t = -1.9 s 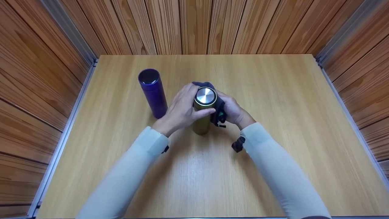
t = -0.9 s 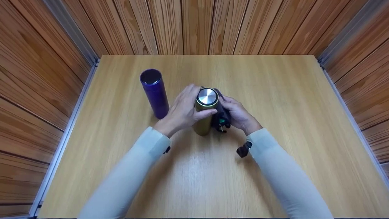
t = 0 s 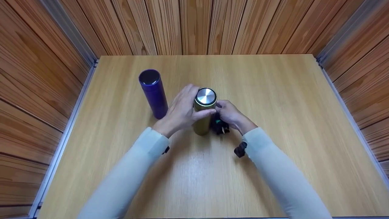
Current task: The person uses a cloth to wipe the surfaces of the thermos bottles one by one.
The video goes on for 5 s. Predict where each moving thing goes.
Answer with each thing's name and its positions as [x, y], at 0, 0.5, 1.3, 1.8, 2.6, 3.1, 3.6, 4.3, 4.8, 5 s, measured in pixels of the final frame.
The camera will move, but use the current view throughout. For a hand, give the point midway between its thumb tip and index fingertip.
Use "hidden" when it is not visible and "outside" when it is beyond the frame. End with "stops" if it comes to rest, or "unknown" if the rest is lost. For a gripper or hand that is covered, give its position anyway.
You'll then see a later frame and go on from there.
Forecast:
right hand: [213, 107] [212, 103] [211, 111] [214, 112] [227, 112] [225, 118] [217, 115] [218, 114] [217, 111] [216, 112]

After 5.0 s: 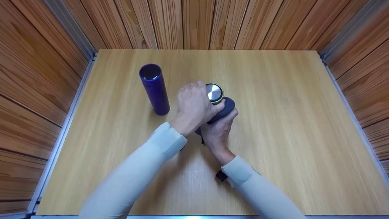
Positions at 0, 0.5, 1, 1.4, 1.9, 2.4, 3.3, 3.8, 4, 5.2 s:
dark gray and green cloth: [219, 114] [218, 115] [216, 120] [215, 118] [214, 123] [214, 119] [213, 123] stops
right hand: [218, 108] [216, 110] [218, 114] [215, 112] [216, 118] [215, 112] [215, 117] [213, 117] [214, 120] [213, 121]

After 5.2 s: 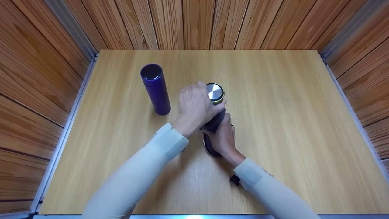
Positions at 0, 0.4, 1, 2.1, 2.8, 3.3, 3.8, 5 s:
dark gray and green cloth: [213, 125] [222, 121] [223, 116] [236, 100] [211, 97] [212, 95] [220, 95] [206, 96]
right hand: [214, 121] [221, 110] [225, 97] [245, 88] [205, 92] [208, 85] [219, 81] [204, 86]

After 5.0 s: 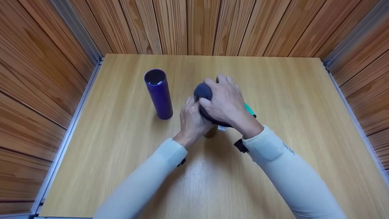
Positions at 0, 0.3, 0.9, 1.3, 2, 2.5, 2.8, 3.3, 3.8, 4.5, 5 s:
gold thermos bottle: [211, 117] [212, 117] [211, 117] [211, 117] [211, 117] [212, 116] [210, 116] [204, 105] [201, 103] [204, 101] [203, 100]
dark gray and green cloth: [208, 102] [212, 101] [219, 103] [211, 104] [219, 106] [228, 109] [228, 113] [229, 115] [235, 115] [233, 120] [231, 122]
left hand: [216, 103] [217, 106] [216, 107] [216, 103] [208, 108] [219, 108] [216, 106] [205, 97] [194, 96] [187, 93] [183, 91]
right hand: [206, 92] [211, 87] [219, 91] [205, 96] [211, 83] [226, 87] [226, 90] [227, 96] [236, 96] [248, 104] [248, 99]

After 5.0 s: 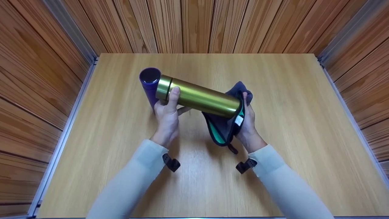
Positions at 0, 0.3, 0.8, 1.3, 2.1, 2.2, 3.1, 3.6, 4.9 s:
dark gray and green cloth: [227, 119] [224, 117] [230, 111] [234, 118] [224, 116] [225, 117] [231, 119] [237, 111] [241, 114]
left hand: [178, 88] [177, 88] [180, 90] [182, 90] [183, 85] [182, 86] [188, 88] [187, 87] [203, 87]
right hand: [244, 95] [242, 96] [238, 94] [241, 94] [242, 100] [242, 100] [236, 96] [244, 96] [249, 101]

